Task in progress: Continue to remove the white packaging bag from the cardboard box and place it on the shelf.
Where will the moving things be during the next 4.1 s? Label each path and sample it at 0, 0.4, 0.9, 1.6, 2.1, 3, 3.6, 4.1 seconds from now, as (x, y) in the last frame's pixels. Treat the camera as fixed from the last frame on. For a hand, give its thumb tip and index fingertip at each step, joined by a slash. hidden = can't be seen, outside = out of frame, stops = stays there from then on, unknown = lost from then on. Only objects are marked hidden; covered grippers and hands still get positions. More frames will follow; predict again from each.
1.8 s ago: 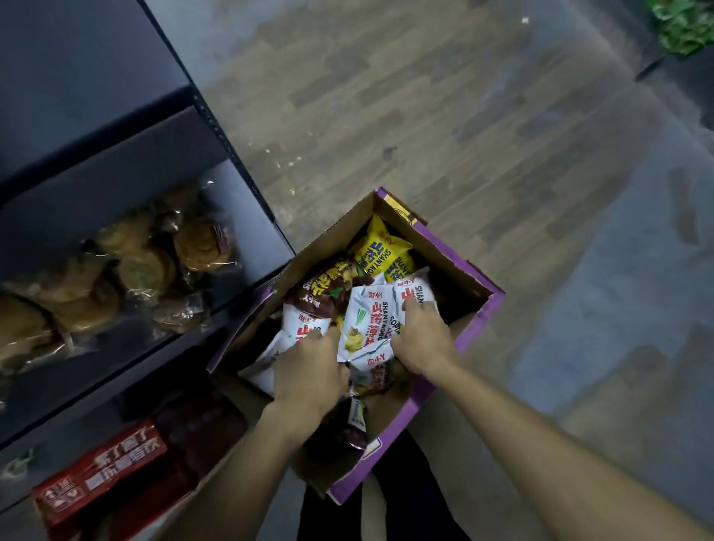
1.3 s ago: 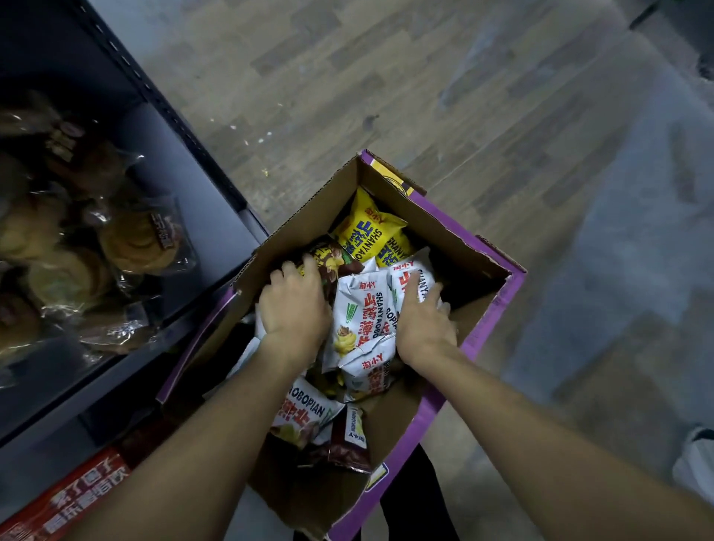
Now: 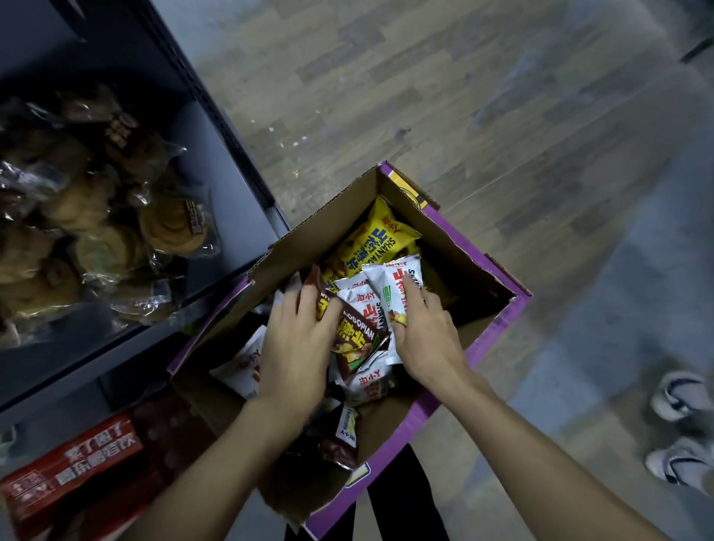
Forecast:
brown snack bag: (351, 329) (334, 308) (344, 299) (358, 283) (341, 291) hidden hidden hidden
white snack bag: (396, 294) (402, 300) (395, 283) (402, 286) (387, 284) outside hidden hidden
left hand: (305, 347)/(327, 310) (365, 320)/(317, 286) (324, 325)/(334, 270) (357, 317)/(343, 263) (353, 327)/(332, 274) outside unknown
right hand: (394, 321)/(407, 272) (399, 334)/(409, 281) (395, 315)/(410, 262) (389, 307)/(417, 261) (375, 298)/(403, 245) outside unknown

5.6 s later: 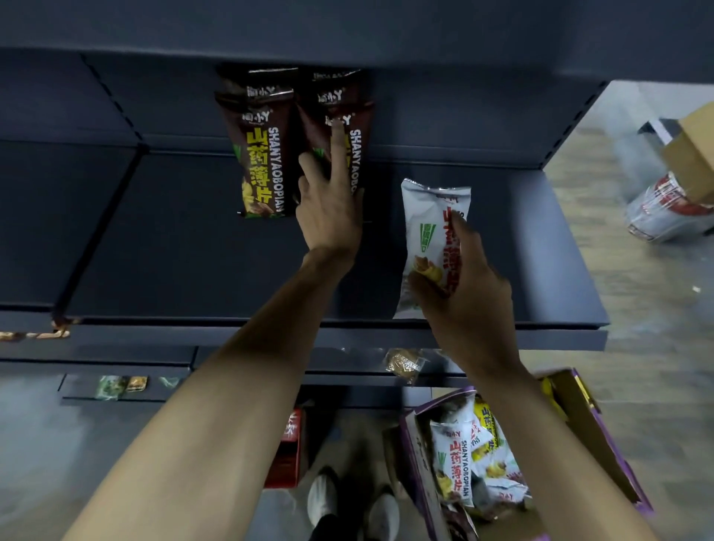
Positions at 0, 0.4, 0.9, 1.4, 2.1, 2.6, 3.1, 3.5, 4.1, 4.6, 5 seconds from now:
brown snack bag: (340, 154) (336, 158) (334, 178) stops
white snack bag: (433, 248) (446, 284) (447, 303) (533, 215) outside outside outside outside stops
left hand: (361, 193)/(332, 125) (365, 221)/(318, 138) (354, 262)/(342, 224) (175, 174)/(142, 108) unknown
right hand: (414, 271)/(452, 213) (434, 320)/(473, 255) (430, 368)/(501, 276) unknown

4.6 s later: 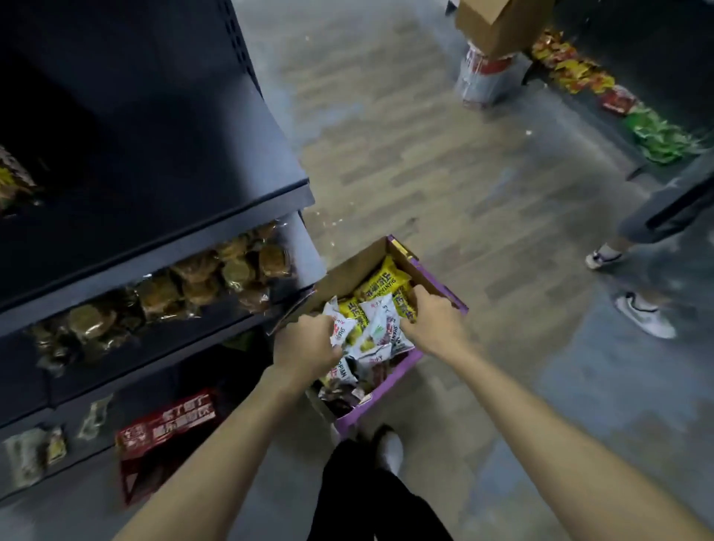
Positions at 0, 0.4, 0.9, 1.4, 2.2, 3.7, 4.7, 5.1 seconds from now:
white snack bag: hidden (370, 351) (368, 349) (374, 318) (373, 306) hidden outside outside
left hand: (339, 342)/(330, 333) (349, 371)/(332, 350) (341, 350)/(310, 331) (342, 329)/(326, 307) (344, 332)/(331, 307) unknown
right hand: (399, 318)/(412, 305) (388, 349)/(387, 344) (372, 374)/(372, 341) (370, 337)/(372, 305) (368, 315)/(379, 285) unknown

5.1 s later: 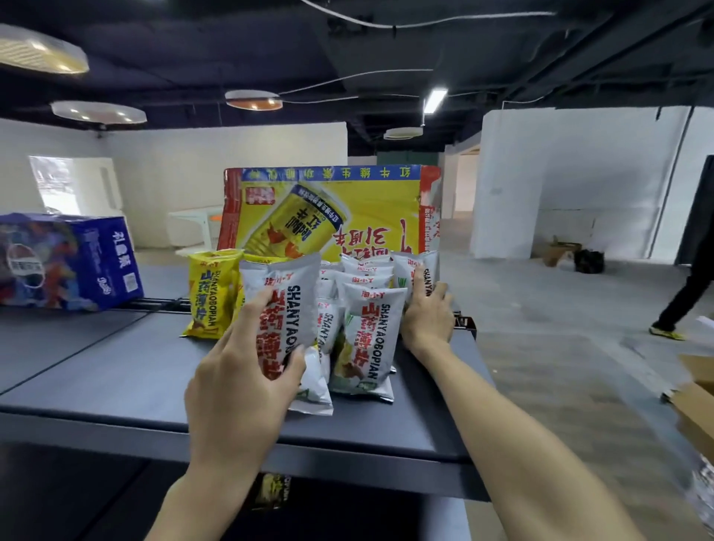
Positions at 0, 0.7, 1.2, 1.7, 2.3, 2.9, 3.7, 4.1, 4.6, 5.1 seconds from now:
white snack bag: (321, 340) (302, 342) (304, 328) (307, 335) (298, 341) stops
white snack bag: (283, 329) (184, 320) (142, 325) (200, 335) (412, 300) (428, 288) (421, 288) (420, 291) (410, 297) (410, 297)
white snack bag: (414, 281) (385, 280) (385, 280) (385, 280) hidden hidden hidden hidden hidden hidden
left hand: (308, 348)/(272, 287) (205, 343)/(175, 284) (161, 348)/(131, 291) (221, 361)/(193, 301) (427, 315)/(417, 253) (435, 322)/(432, 270) (429, 332)/(427, 287) (441, 351)/(434, 301) (395, 337)/(404, 321) (302, 347)/(261, 302)
right hand: (404, 299)/(423, 266) (259, 374)/(286, 311) (266, 360)/(278, 302) (275, 379)/(294, 346) (446, 374)/(452, 336) (496, 365)/(503, 336) (475, 358)/(483, 330) (483, 370)/(493, 341) (439, 372)/(451, 345) (336, 368)/(355, 308)

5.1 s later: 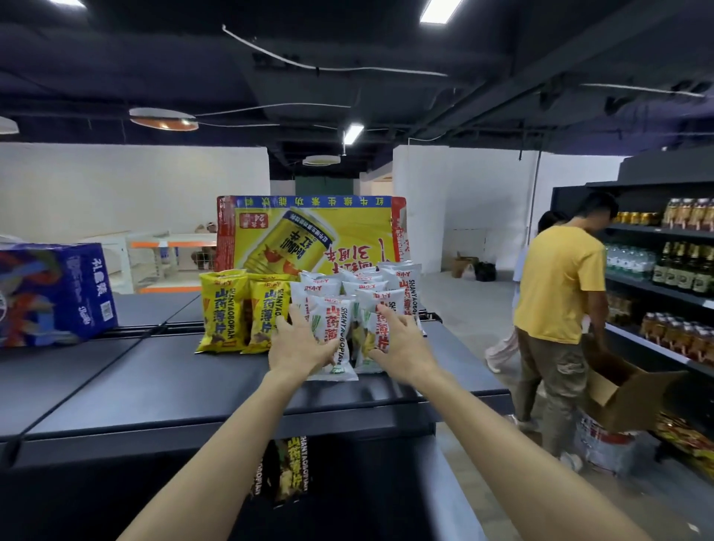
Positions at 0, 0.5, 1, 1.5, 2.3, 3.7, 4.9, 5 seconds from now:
white snack bag: (378, 328) (371, 322) (369, 322) (372, 323) (375, 322) (374, 311) stops
left hand: (339, 339)/(293, 309) (347, 338)/(314, 311) (348, 332)/(306, 319) (349, 369)/(311, 321) (334, 364)/(295, 307) (412, 369)/(403, 358) outside outside
right hand: (370, 351)/(377, 304) (360, 349)/(369, 308) (360, 357)/(369, 307) (378, 365)/(385, 323) (379, 350)/(378, 314) (444, 377)/(452, 359) outside outside

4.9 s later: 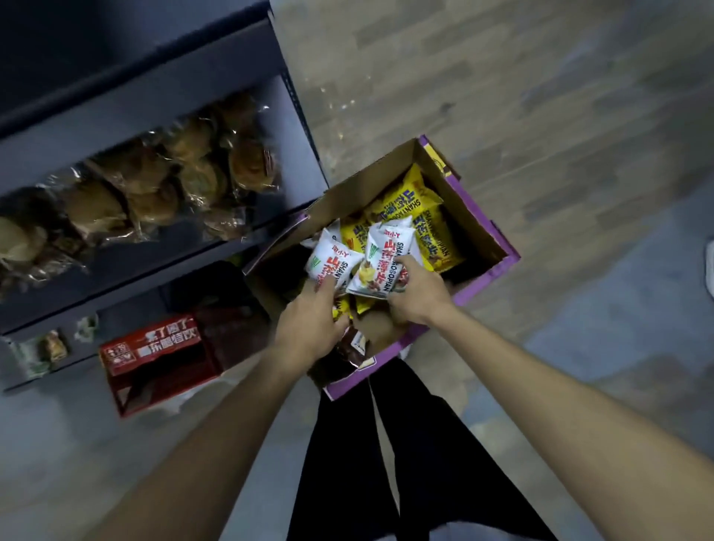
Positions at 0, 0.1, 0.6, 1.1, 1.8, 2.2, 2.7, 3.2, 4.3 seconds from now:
white snack bag: (332, 265) (333, 260) (333, 257) (347, 256) (345, 266) (329, 267) (222, 304) hidden hidden
white snack bag: (383, 261) (382, 258) (385, 248) (412, 227) (404, 233) (389, 243) (329, 270) hidden hidden
left hand: (349, 312)/(333, 281) (343, 298)/(327, 268) (337, 284)/(325, 235) (353, 279)/(339, 236) (350, 282)/(333, 242) (338, 290)/(308, 245) (258, 315)/(183, 259) unknown
right hand: (388, 295)/(396, 261) (376, 284)/(392, 250) (367, 271)/(379, 232) (405, 252)/(415, 208) (397, 254)/(403, 217) (374, 274)/(388, 222) (300, 317)/(325, 227) unknown

